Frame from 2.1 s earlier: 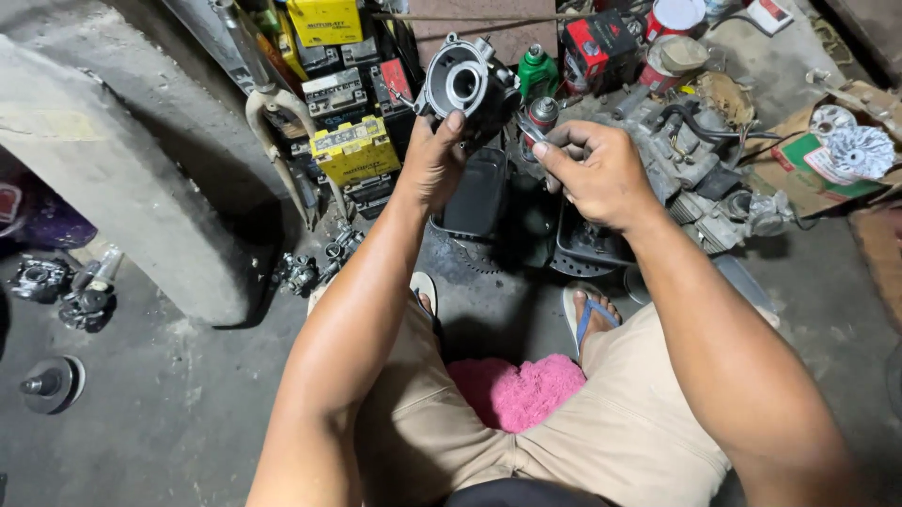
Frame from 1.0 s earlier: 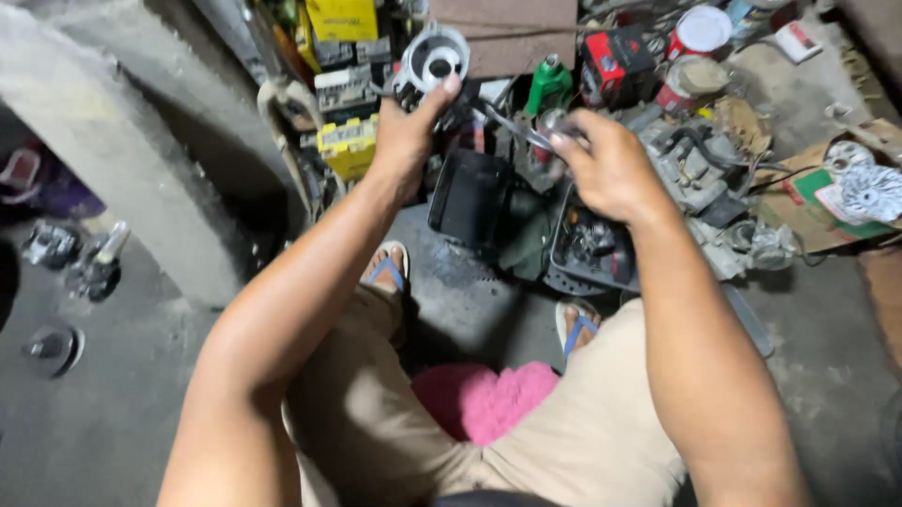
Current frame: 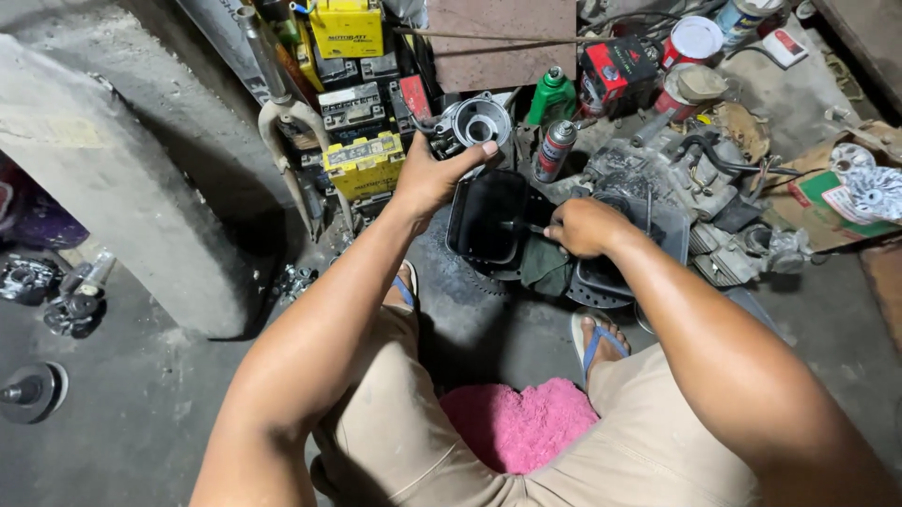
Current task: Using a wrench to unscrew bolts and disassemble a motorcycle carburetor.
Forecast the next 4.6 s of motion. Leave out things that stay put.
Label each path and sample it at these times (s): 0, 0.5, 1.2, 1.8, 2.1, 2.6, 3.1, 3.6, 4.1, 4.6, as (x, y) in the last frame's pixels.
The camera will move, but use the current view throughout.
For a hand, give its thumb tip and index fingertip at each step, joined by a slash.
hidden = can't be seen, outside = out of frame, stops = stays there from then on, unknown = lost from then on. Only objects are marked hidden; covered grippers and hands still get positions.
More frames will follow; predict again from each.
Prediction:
silver metal carburetor: (472, 127) (471, 139) (474, 148) (485, 159) (485, 152) (485, 149) (478, 139) (483, 143) (475, 136) (490, 150)
dark toothbrush: (543, 231) (582, 135) (557, 161) (553, 169) (557, 166) (556, 171) (553, 169) (563, 157) (566, 149) (560, 151)
left hand: (487, 152)/(451, 129) (494, 162)/(448, 117) (503, 177)/(440, 118) (509, 195)/(460, 120) (510, 189)/(461, 110) (509, 185)/(460, 107) (504, 174)/(449, 97) (505, 169)/(462, 113) (489, 151)/(449, 123) (502, 170)/(480, 130)
right hand: (547, 233)/(556, 234) (602, 143)/(607, 134) (580, 169)/(595, 152) (567, 175)/(590, 169) (571, 167)/(590, 157) (574, 173)/(599, 190) (568, 174)/(594, 199) (577, 164)/(604, 178) (583, 153)/(596, 176) (574, 157)/(594, 188)

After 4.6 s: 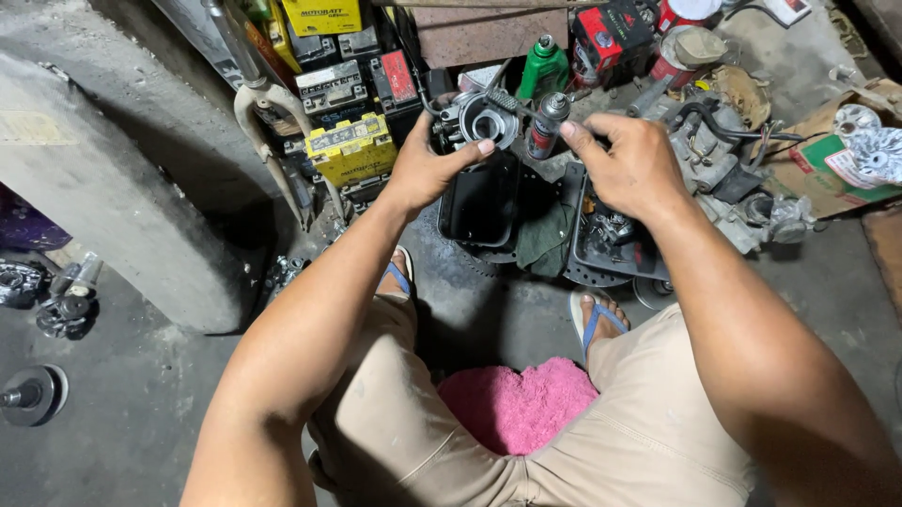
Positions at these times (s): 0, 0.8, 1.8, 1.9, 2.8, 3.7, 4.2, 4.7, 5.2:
dark toothbrush: (550, 121) (542, 130) (545, 126) (536, 144) (547, 141) (562, 123) (564, 115) (552, 124) (540, 142)
left hand: (488, 145)/(464, 103) (498, 156)/(465, 105) (495, 152)/(464, 104) (495, 153)/(465, 102) (480, 139)/(451, 94) (480, 135)/(445, 92) (482, 148)/(446, 94) (493, 162)/(460, 98) (495, 163)/(464, 102)
right hand: (565, 127)/(587, 159) (564, 134)/(571, 165) (564, 130)/(573, 159) (560, 146)/(570, 168) (564, 141)/(582, 153) (579, 123)/(605, 126) (592, 121)/(606, 144) (578, 128)/(590, 161) (560, 143)/(576, 171)

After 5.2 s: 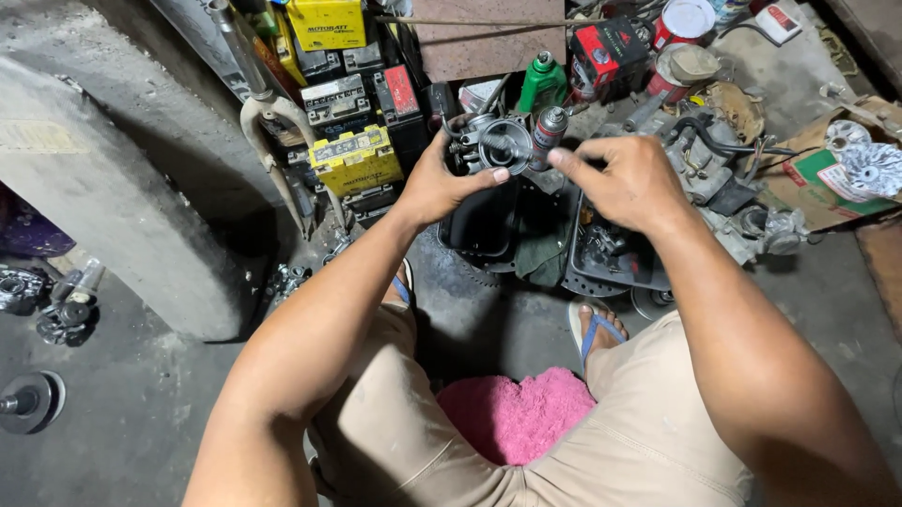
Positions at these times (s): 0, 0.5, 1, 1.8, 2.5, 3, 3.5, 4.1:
silver metal carburetor: (489, 146) (477, 134) (466, 126) (483, 136) (481, 138) (482, 149) (492, 178) (486, 155)
dark toothbrush: (540, 155) (563, 133) (560, 133) (567, 149) (547, 150) (561, 179) (558, 179) (559, 161)
left hand: (496, 174)/(466, 116) (488, 158)/(455, 112) (479, 150)/(441, 105) (503, 166)/(453, 100) (489, 166)/(461, 116) (486, 182)/(460, 112) (498, 210)/(492, 137) (495, 183)/(473, 118)
right hand: (560, 155)/(575, 182) (590, 136)/(606, 161) (584, 146)/(594, 155) (583, 153)/(590, 143) (571, 169)/(563, 163) (590, 183)/(583, 176) (573, 180)/(583, 166) (576, 165)/(593, 169)

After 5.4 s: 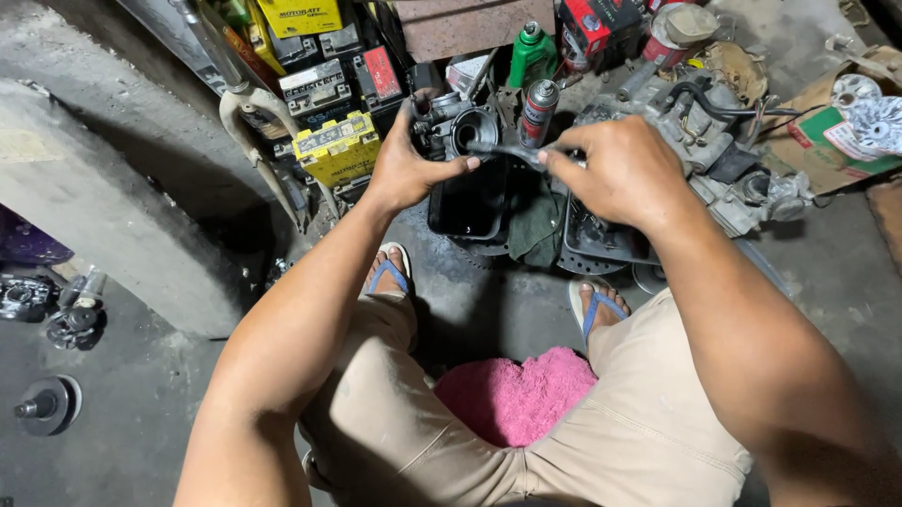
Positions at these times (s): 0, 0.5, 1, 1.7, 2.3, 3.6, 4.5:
silver metal carburetor: (458, 128) (457, 123) (456, 123) (463, 140) (461, 137) (460, 124) (447, 110)
left hand: (474, 161)/(438, 96) (476, 158)/(432, 86) (475, 161)/(428, 85) (475, 169)/(447, 103) (473, 165)/(445, 102) (478, 163)/(432, 86) (473, 148)/(408, 72)
right hand: (547, 156)/(551, 153) (556, 141)/(570, 148) (543, 161)/(554, 161) (558, 147)/(563, 139) (557, 149)/(562, 143) (548, 153)/(559, 156) (544, 154)/(555, 151)

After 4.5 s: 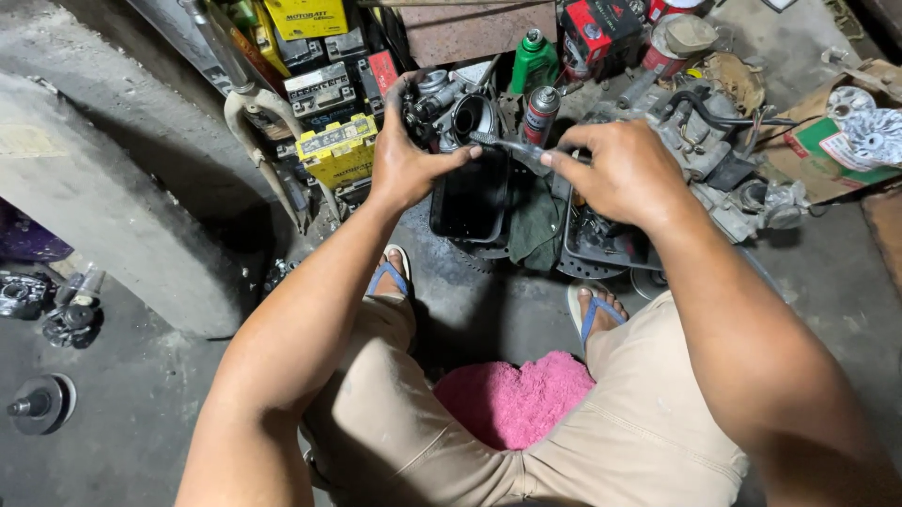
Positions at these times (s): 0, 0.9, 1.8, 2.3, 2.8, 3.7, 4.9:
dark toothbrush: (530, 149) (534, 138) (533, 138) (551, 122) (525, 191) (523, 200) (522, 191)
left hand: (477, 150)/(414, 75) (478, 149)/(411, 74) (475, 146)/(409, 77) (469, 136)/(407, 77) (469, 124)/(417, 91) (467, 129)/(411, 90) (459, 128)/(409, 91)
right hand: (547, 157)/(557, 154) (548, 146)/(572, 156) (548, 151)/(558, 137) (569, 129)/(581, 145) (529, 193)/(538, 166) (529, 200)/(538, 189) (528, 197)/(546, 203)

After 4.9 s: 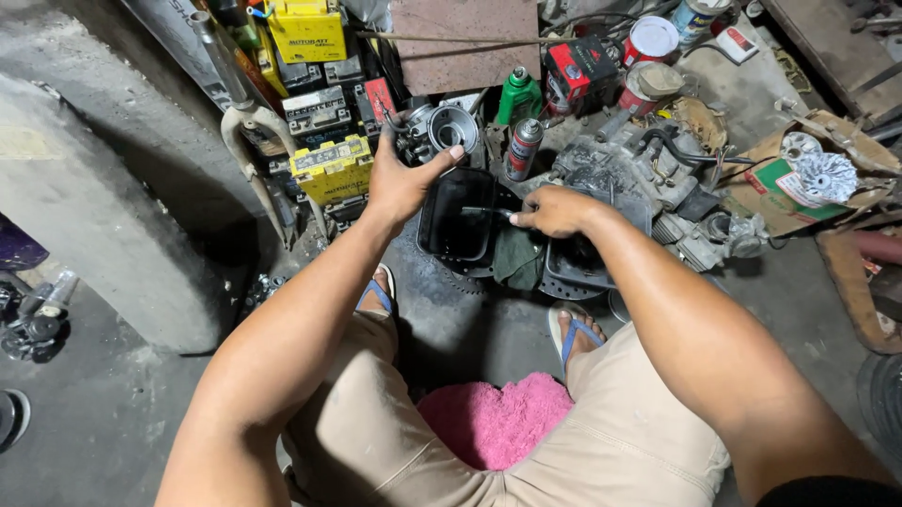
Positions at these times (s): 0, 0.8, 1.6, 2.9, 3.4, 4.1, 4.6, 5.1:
silver metal carburetor: (438, 132) (436, 133) (440, 136) (435, 128) (453, 144) (457, 144) (447, 138) (444, 137)
dark toothbrush: (507, 214) (507, 212) (537, 178) (528, 149) (526, 141) (509, 161) (518, 168) (534, 138)
left hand: (452, 152)/(405, 117) (452, 151)/(406, 116) (454, 153)/(408, 117) (446, 147)/(401, 114) (467, 166)/(426, 117) (467, 171)/(426, 121) (454, 167)/(409, 113) (458, 161)/(414, 113)
right hand: (513, 220)/(530, 227) (514, 217)/(531, 221) (545, 184)/(553, 197) (547, 150)/(556, 153) (545, 145)/(553, 150) (524, 162)/(531, 166) (531, 167)/(539, 170) (555, 144)/(564, 152)

